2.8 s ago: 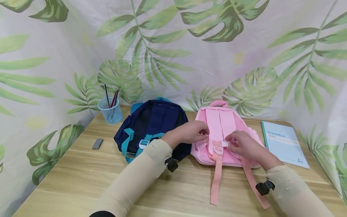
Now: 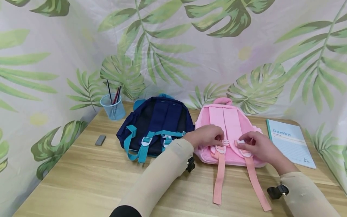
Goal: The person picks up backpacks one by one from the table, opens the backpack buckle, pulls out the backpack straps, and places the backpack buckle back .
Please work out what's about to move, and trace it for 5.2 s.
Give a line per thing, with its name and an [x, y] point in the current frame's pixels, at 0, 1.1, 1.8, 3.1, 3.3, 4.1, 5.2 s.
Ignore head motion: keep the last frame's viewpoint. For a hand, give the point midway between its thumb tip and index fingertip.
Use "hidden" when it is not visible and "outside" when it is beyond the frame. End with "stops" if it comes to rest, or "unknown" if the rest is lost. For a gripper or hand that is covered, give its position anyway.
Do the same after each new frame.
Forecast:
pink backpack chest strap with buckle: [226, 143] [228, 139] [226, 134] [225, 133] stops
left hand: [215, 143] [216, 139] [215, 135] stops
right hand: [230, 144] [225, 141] [222, 140] [222, 131] [224, 130] [221, 133] [222, 132]

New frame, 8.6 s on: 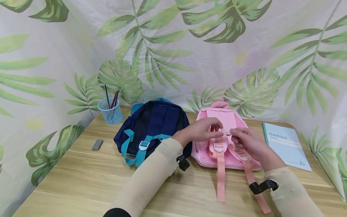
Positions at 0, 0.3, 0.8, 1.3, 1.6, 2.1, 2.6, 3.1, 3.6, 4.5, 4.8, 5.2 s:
left hand: [215, 132] [214, 132] [215, 132] [214, 132] [215, 133] [216, 135] [214, 140] [213, 142] [213, 145] [216, 135] stops

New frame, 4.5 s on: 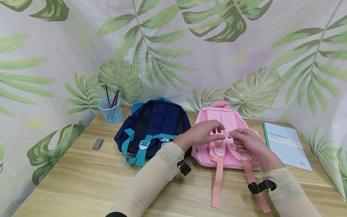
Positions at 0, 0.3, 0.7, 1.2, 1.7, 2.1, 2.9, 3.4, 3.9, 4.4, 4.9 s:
left hand: [216, 134] [217, 135] [217, 134] [216, 133] [216, 134] [215, 134] [216, 134] [215, 135] [215, 142] [215, 144] [214, 145]

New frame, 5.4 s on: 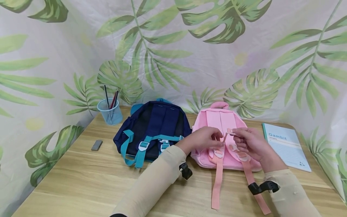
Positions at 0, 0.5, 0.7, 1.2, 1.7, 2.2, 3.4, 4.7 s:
left hand: [216, 141] [219, 133] [219, 132] [218, 130] [217, 132] [218, 132] [219, 133] [214, 146]

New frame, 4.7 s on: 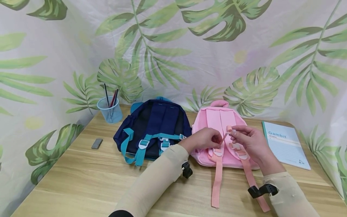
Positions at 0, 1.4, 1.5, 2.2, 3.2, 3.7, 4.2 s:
pink backpack chest strap with buckle: [228, 132] [232, 134] [234, 134] [239, 144] stops
right hand: [224, 130] [236, 125] [238, 126] [250, 139] [248, 149] [248, 149] [250, 146]

